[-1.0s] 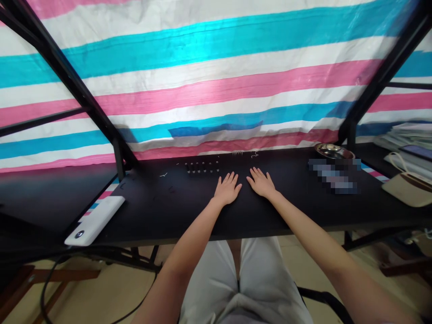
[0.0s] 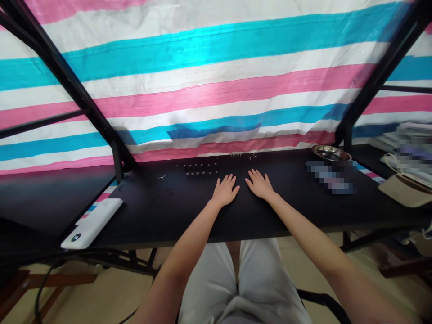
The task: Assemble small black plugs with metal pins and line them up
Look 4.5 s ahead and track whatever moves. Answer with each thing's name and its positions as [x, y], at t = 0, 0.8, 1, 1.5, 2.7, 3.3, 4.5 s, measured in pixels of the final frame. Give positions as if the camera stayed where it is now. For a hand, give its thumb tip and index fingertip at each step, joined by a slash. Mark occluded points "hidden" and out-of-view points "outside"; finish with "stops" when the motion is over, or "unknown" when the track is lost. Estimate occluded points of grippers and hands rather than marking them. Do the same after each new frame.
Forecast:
left hand: [239, 187]/[236, 177] [217, 172]/[220, 172] [206, 171]/[209, 171] [203, 173]/[207, 173] [218, 167]/[217, 170] [224, 169]/[221, 171] [218, 169]/[218, 163]

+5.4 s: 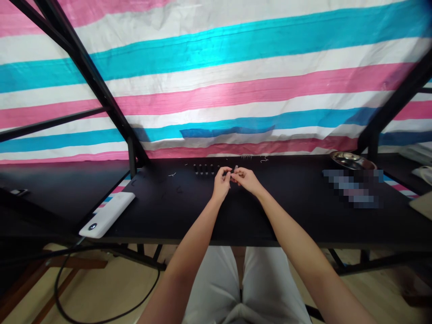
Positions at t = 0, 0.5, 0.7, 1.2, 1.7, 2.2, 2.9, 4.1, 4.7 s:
small black plug with metal pin: [234, 171] [256, 160] [265, 160] stops
small black plug with metal pin: [218, 167] [218, 167] [218, 167] [218, 167] [218, 167] [218, 167] [217, 167] [237, 172] [238, 170]
left hand: [232, 171]/[231, 170] [235, 174]/[236, 169] [239, 180]/[243, 179] [240, 183]/[243, 183] [240, 183]/[242, 185] [239, 182]/[242, 184] [225, 179]/[216, 164] [234, 172]/[232, 171] [230, 171]/[227, 171]
right hand: [231, 175]/[234, 176] [251, 164]/[255, 167] [264, 163]/[266, 164] [263, 162]/[264, 164] [268, 165]/[266, 164] [266, 167]/[266, 166] [267, 169]/[270, 167] [244, 172]/[244, 170] [250, 169]/[251, 171]

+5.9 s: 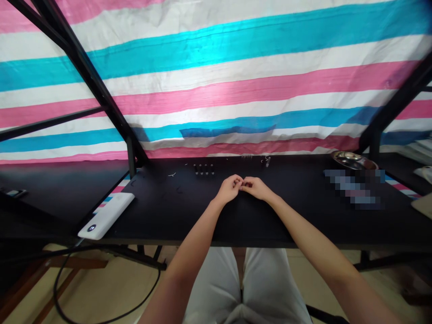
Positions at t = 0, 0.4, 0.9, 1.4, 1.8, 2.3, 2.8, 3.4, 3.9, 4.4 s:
small black plug with metal pin: [242, 184] [262, 169] [265, 164] [266, 163] [266, 163] [266, 163] [267, 165] stops
left hand: [240, 183]/[243, 184] [240, 182]/[241, 180] [242, 186]/[243, 183] [243, 187]/[245, 184] [243, 187]/[245, 185] [243, 186]/[245, 185] [243, 186]/[245, 186] [242, 186]/[244, 186] [223, 176]/[218, 166] [216, 171]/[215, 170]
right hand: [239, 188]/[243, 189] [258, 171]/[261, 174] [265, 167]/[266, 169] [263, 168]/[265, 169] [263, 168]/[265, 169] [263, 167]/[265, 169] [267, 169]/[268, 170] [266, 169]/[268, 168] [270, 175]/[271, 176] [258, 178]/[259, 180]

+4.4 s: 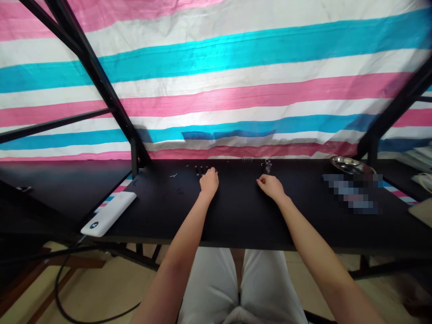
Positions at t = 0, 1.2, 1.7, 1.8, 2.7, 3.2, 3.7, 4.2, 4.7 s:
small black plug with metal pin: [213, 170] [238, 178] [240, 172] [243, 170] [240, 181] [241, 184] [268, 168] stops
left hand: [217, 173]/[216, 172] [233, 177]/[232, 176] [226, 172]/[224, 172] [228, 173]/[225, 173] [240, 184]/[237, 183] [241, 185]/[239, 184] [235, 184]/[237, 184] stops
right hand: [258, 181]/[259, 183] [243, 180]/[242, 178] [249, 175]/[249, 174] [252, 173]/[252, 172] [238, 190]/[240, 190] [238, 191]/[240, 191] [265, 172]/[266, 175] stops

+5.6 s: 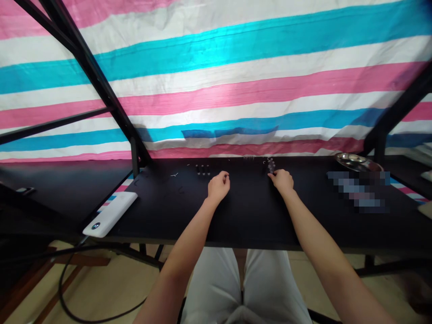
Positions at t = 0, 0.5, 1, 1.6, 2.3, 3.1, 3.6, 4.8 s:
small black plug with metal pin: [209, 169] [207, 169] [213, 170] [240, 175] [242, 174] [241, 177] [241, 178] [254, 178]
left hand: [227, 178]/[229, 176] [214, 177]/[206, 163] [214, 171]/[214, 168] [235, 175]/[233, 174] [234, 175]/[230, 173] [239, 178]/[236, 177] [240, 180]/[238, 179] [239, 181]/[240, 178]
right hand: [269, 175]/[273, 174] [265, 181]/[265, 182] [260, 176]/[259, 177] [247, 178]/[248, 176] [251, 176]/[252, 174] [248, 179]/[247, 177] [247, 178]/[247, 178] [250, 180]/[253, 181]

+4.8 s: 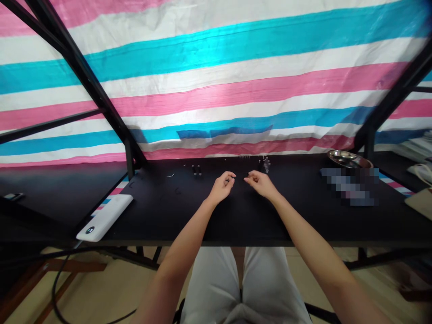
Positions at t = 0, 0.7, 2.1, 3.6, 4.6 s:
small black plug with metal pin: [249, 176] [264, 168] [268, 172] stops
small black plug with metal pin: [200, 170] [200, 170] [200, 170] [238, 177] [240, 176]
right hand: [245, 179]/[248, 180] [261, 173]/[262, 174] [266, 176]/[269, 175] [244, 177]/[243, 175] [246, 175]/[244, 175]

